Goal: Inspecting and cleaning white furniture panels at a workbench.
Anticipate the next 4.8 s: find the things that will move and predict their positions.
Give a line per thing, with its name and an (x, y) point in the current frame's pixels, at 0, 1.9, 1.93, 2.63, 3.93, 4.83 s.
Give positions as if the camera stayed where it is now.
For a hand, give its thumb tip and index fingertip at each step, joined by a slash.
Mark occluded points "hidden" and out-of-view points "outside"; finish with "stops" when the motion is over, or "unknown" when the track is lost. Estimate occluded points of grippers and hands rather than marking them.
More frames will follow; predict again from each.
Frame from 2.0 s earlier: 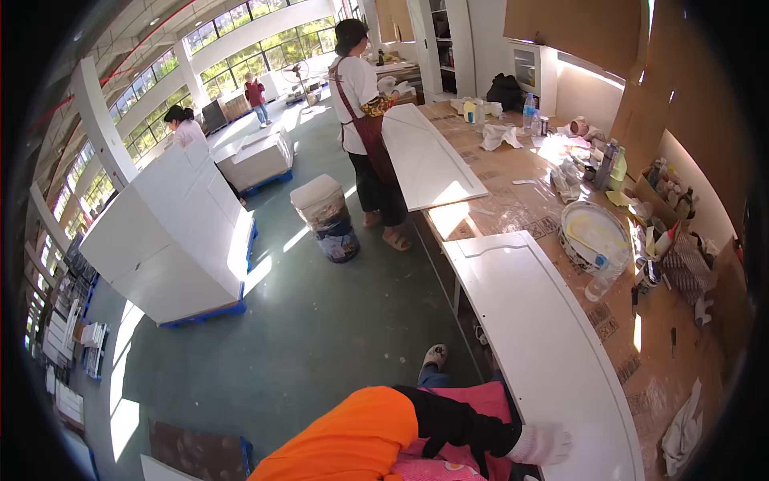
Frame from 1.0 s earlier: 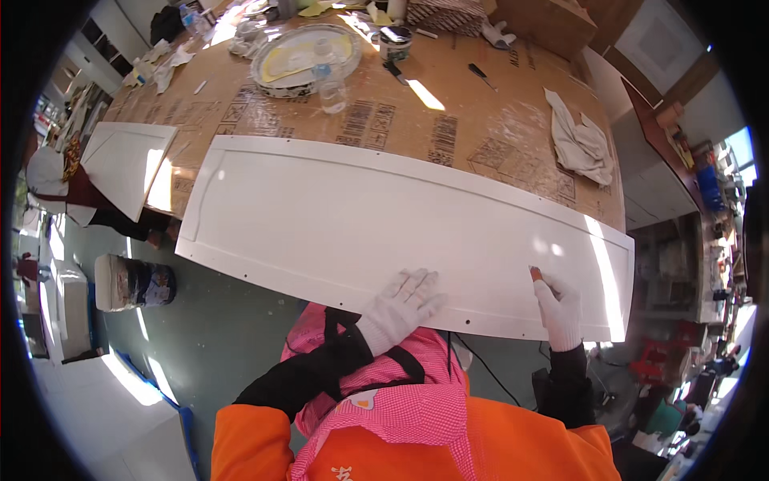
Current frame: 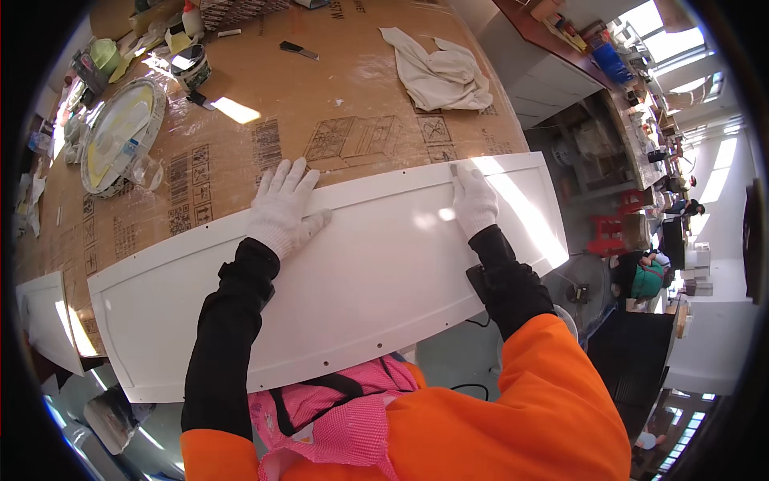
small metal scraper blade: (454, 171) (469, 177) (470, 182) (423, 250) (411, 240) (466, 221)
left hand: (325, 214)/(310, 169) (302, 221)/(301, 174) (302, 220)/(300, 173) (293, 209)/(293, 164) (295, 204)/(288, 156) (263, 175)/(258, 144)
right hand: (458, 183)/(457, 169) (463, 202)/(472, 183) (463, 208)/(471, 190) (428, 263)/(425, 250) (415, 253)/(418, 247) (460, 237)/(461, 233)

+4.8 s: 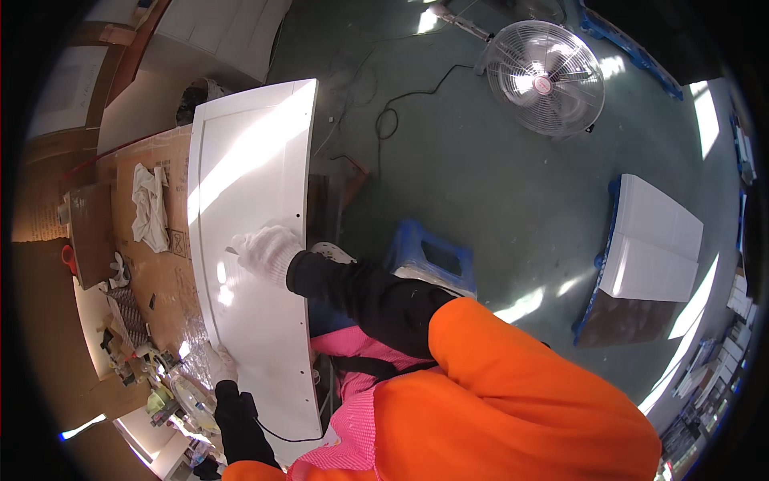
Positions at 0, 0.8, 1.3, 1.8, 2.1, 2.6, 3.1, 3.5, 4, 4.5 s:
small metal scraper blade: (232, 250) (235, 279) hidden hidden hidden hidden (241, 305) (259, 296) (260, 289) (260, 287)
left hand: (219, 349)/(204, 343) (218, 350)/(204, 351) (219, 363)/(198, 361) (216, 351)/(208, 351) (206, 360)/(198, 361) (205, 344)/(203, 354) (214, 349)/(198, 353) (227, 338)/(206, 333) (225, 339)/(200, 337) (224, 336)/(200, 336)
right hand: (246, 258)/(247, 250) (254, 286)/(255, 279) (246, 293)/(243, 288) (261, 302)/(255, 292) (248, 317)/(245, 310) (253, 315)/(250, 308) (258, 310)/(254, 306) (278, 294)/(270, 286) (270, 292)/(268, 282) (276, 289)/(263, 278)

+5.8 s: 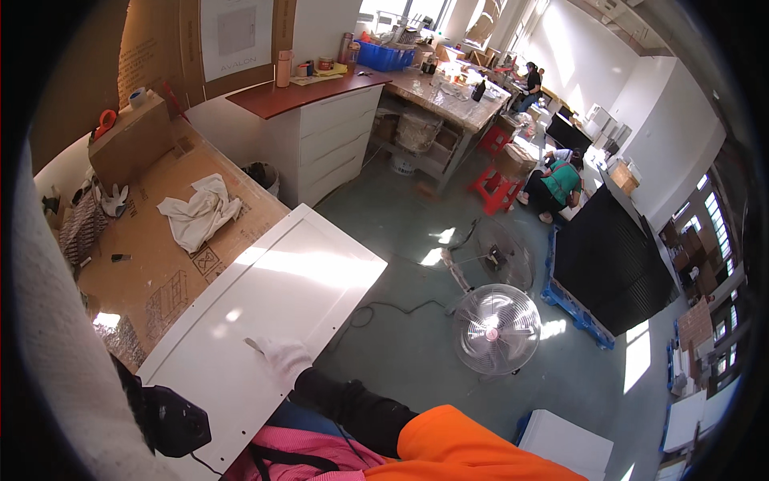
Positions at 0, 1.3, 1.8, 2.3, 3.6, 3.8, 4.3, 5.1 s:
small metal scraper blade: (254, 345) (255, 358) (257, 361) (254, 353) (244, 353) stops

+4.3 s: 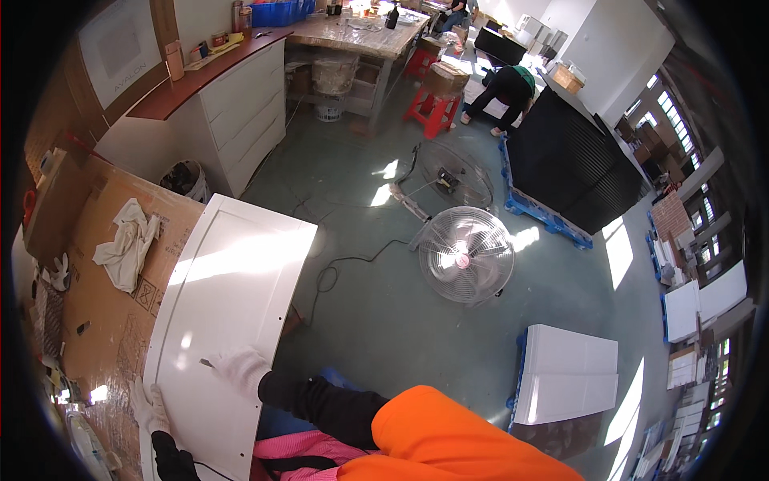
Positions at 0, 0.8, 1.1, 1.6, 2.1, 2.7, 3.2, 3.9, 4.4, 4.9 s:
small metal scraper blade: (207, 363) (209, 359) (208, 358) (207, 357) (209, 357) (203, 357) (207, 353) (299, 266) (331, 210) (319, 225)
right hand: (219, 370)/(221, 363) (218, 364)/(221, 357) (218, 363)/(218, 357) (220, 361)/(219, 356) (224, 360)/(222, 356) (219, 363)/(220, 356) (219, 360)/(221, 355) (302, 278)/(299, 268) (330, 223)/(325, 216) (327, 230)/(323, 224)

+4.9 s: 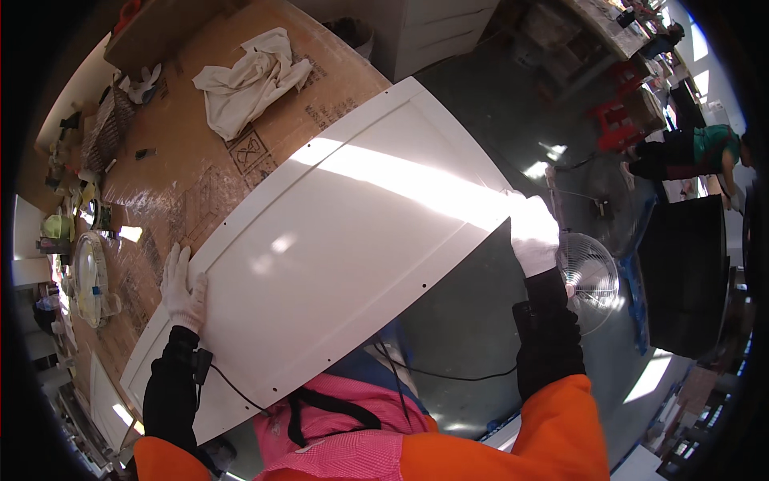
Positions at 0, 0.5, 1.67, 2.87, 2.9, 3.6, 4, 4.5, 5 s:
small metal scraper blade: (508, 195) (507, 199) (518, 189) (521, 184) (521, 182) (526, 193) (513, 190) (499, 196) (495, 199)
right hand: (514, 208)/(514, 197) (513, 212)/(514, 211) (520, 201)/(519, 190) (508, 195)/(519, 188) (508, 196)/(520, 189) (521, 208)/(522, 199) (520, 205)/(517, 184) (498, 210)/(495, 189) (502, 210)/(495, 191)

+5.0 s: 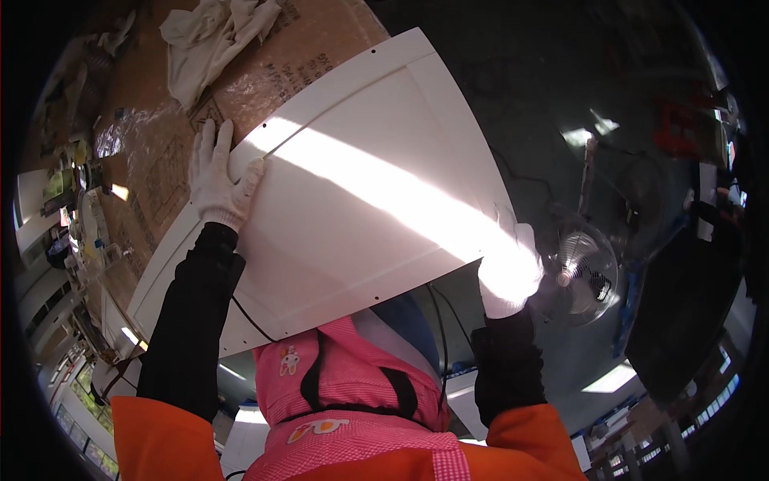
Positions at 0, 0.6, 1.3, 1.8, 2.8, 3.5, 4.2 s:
small metal scraper blade: (497, 214) (480, 211) (462, 175) (472, 188) (502, 265) (421, 75) (423, 59)
left hand: (260, 160)/(226, 121) (262, 160)/(226, 121) (270, 164)/(232, 124) (267, 165)/(230, 123) (264, 160)/(227, 122) (274, 165)/(235, 124) (278, 165)/(238, 125)
right hand: (499, 230)/(501, 204) (498, 224)/(491, 199) (491, 176)/(457, 167) (500, 187)/(466, 176) (534, 266)/(523, 252) (447, 80)/(413, 62) (447, 79)/(423, 48)

